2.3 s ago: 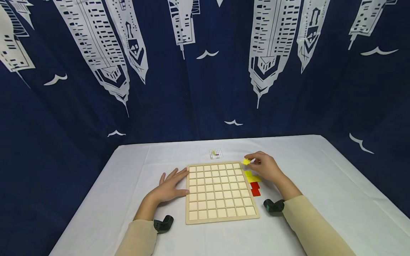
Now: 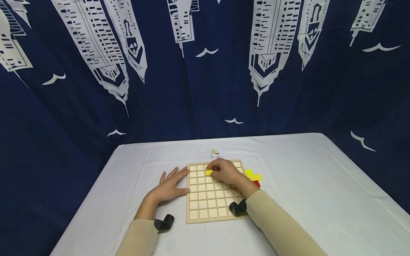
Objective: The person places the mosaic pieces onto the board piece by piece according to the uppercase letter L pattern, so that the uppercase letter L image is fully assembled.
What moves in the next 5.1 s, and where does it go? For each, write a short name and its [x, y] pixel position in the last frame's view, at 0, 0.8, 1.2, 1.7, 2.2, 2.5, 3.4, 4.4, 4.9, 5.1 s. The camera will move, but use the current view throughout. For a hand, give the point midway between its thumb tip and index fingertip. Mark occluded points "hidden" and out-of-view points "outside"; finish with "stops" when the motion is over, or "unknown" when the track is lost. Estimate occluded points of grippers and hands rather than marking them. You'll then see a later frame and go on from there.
right hand: [214, 171] [213, 172] [214, 170] [223, 167] [236, 167] [244, 165] [254, 171] [260, 168] stops

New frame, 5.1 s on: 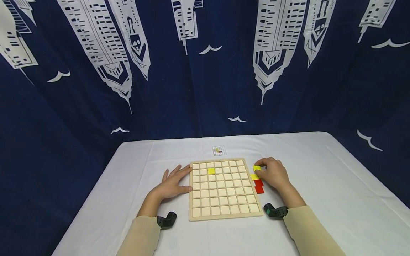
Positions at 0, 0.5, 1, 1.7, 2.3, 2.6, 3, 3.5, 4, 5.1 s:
yellow square tile: [257, 168] [257, 168] [256, 166] [244, 166] [227, 170] [220, 173] [214, 175] [213, 176] stops
right hand: [261, 168] [261, 169] [260, 167] [248, 166] [231, 171] [223, 175] [218, 177] [217, 178] [217, 176] [248, 163]

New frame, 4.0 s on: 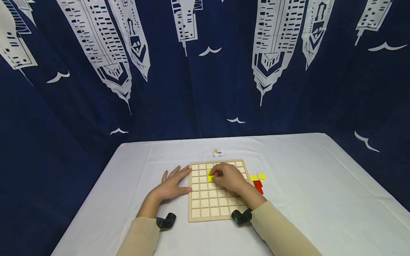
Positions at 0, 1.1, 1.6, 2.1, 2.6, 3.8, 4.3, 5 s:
yellow square tile: [253, 178] [253, 178] [253, 178] [253, 176] [255, 174] [252, 173] [248, 171] [227, 177]
right hand: [216, 177] [247, 164] [255, 169] [256, 176] [256, 174] [257, 170] [252, 168] [233, 176]

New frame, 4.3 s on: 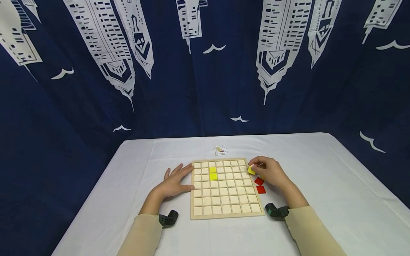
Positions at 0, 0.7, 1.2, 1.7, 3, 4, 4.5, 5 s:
yellow square tile: [251, 171] [230, 176] [219, 182] [215, 184] stops
right hand: [255, 167] [235, 175] [225, 181] [221, 184] [223, 183] [252, 165] [264, 170] [267, 177]

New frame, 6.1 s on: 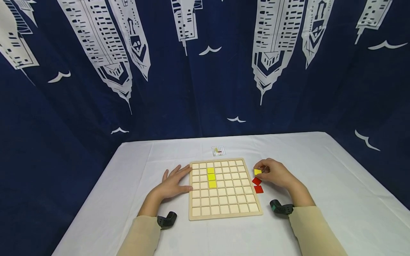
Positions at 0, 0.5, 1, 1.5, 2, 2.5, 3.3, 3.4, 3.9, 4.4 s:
yellow square tile: [258, 172] [250, 171] [238, 175] [224, 183] [214, 191] stops
right hand: [261, 174] [253, 173] [241, 177] [228, 184] [217, 192] [216, 192] [219, 187] [221, 185] [232, 177] [247, 170]

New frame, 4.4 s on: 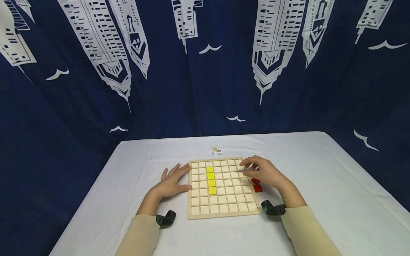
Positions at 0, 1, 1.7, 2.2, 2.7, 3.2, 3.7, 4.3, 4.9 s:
red square tile: [255, 181] [255, 181] [255, 177] [249, 174] [240, 175] [230, 180] [224, 186] [221, 190] [221, 191]
right hand: [247, 170] [261, 180] [261, 178] [255, 175] [245, 176] [235, 181] [228, 188] stops

